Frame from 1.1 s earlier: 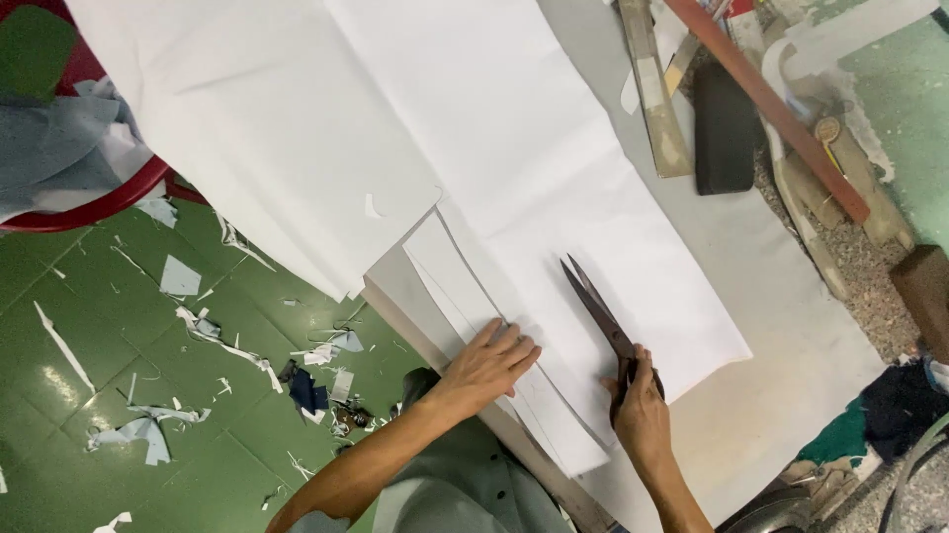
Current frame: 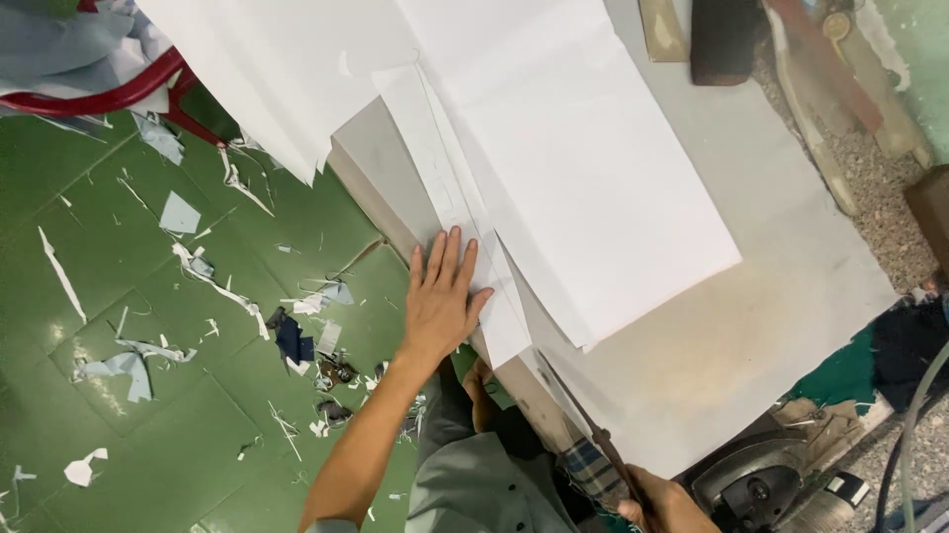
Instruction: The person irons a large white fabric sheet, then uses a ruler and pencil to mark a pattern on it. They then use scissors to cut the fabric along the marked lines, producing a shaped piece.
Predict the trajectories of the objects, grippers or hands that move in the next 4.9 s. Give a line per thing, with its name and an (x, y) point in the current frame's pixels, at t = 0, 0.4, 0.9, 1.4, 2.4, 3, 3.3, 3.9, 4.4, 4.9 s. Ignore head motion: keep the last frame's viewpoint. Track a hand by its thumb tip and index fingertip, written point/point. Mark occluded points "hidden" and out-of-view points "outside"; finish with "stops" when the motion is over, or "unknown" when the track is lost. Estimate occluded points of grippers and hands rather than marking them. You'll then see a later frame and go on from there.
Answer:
large dark tailor's scissors: (599, 435) (572, 407) (558, 392) (552, 374) (538, 363) (542, 380) (530, 354) (505, 307) (492, 292) (482, 268)
shaped white fabric piece: (457, 215) (465, 208) (466, 214) (464, 213) (470, 254) (482, 282) (482, 281) (482, 286) (476, 285) (469, 279)
left hand: (492, 289)/(474, 242) (485, 300)/(473, 261) (485, 301)/(472, 261) (483, 301)/(473, 261) (470, 302)/(460, 267) (476, 289)/(462, 245) (472, 289)/(461, 245) (461, 278)/(454, 237) (437, 210)/(426, 164) (432, 205)/(425, 161)
right hand: (615, 490)/(603, 466) (583, 459)/(570, 441) (568, 441)/(558, 436) (562, 427)/(555, 423) (545, 415)/(541, 424) (544, 430)/(545, 430) (536, 402)/(542, 410) (504, 355)/(512, 372) (491, 335)/(502, 363) (474, 310)/(484, 330)

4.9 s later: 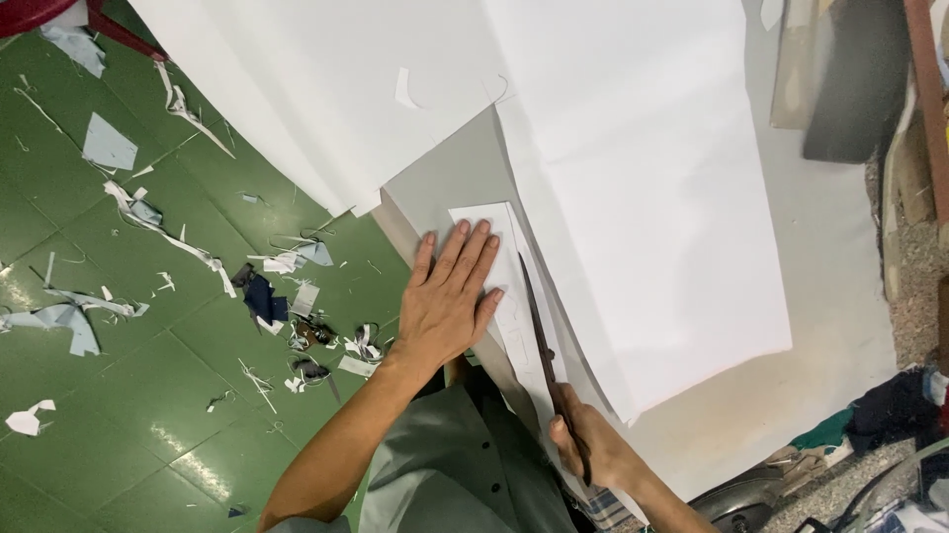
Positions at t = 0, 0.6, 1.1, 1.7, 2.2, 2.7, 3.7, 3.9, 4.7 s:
large dark tailor's scissors: (547, 357) (540, 324) (625, 334) (811, 344) (808, 344) (808, 344) (808, 344) (808, 344) (796, 362)
shaped white fabric piece: (522, 352) (521, 346) (506, 286) (486, 299) (482, 235) (538, 269) (548, 320) stops
left hand: (503, 290)/(498, 235) (503, 289)/(497, 234) (507, 247)/(477, 181) (470, 302)/(480, 292) (490, 172)/(473, 185) (549, 300)/(538, 302) (423, 254)/(465, 243) (465, 285)/(468, 248) (422, 115)/(424, 79)
right hand: (548, 424)/(539, 416) (537, 385)/(531, 382) (606, 407)/(601, 375) (764, 386)/(802, 370) (622, 305)/(667, 282) (554, 439)/(633, 458) (585, 427)/(634, 419) (735, 431)/(763, 425) (750, 403)/(782, 386)

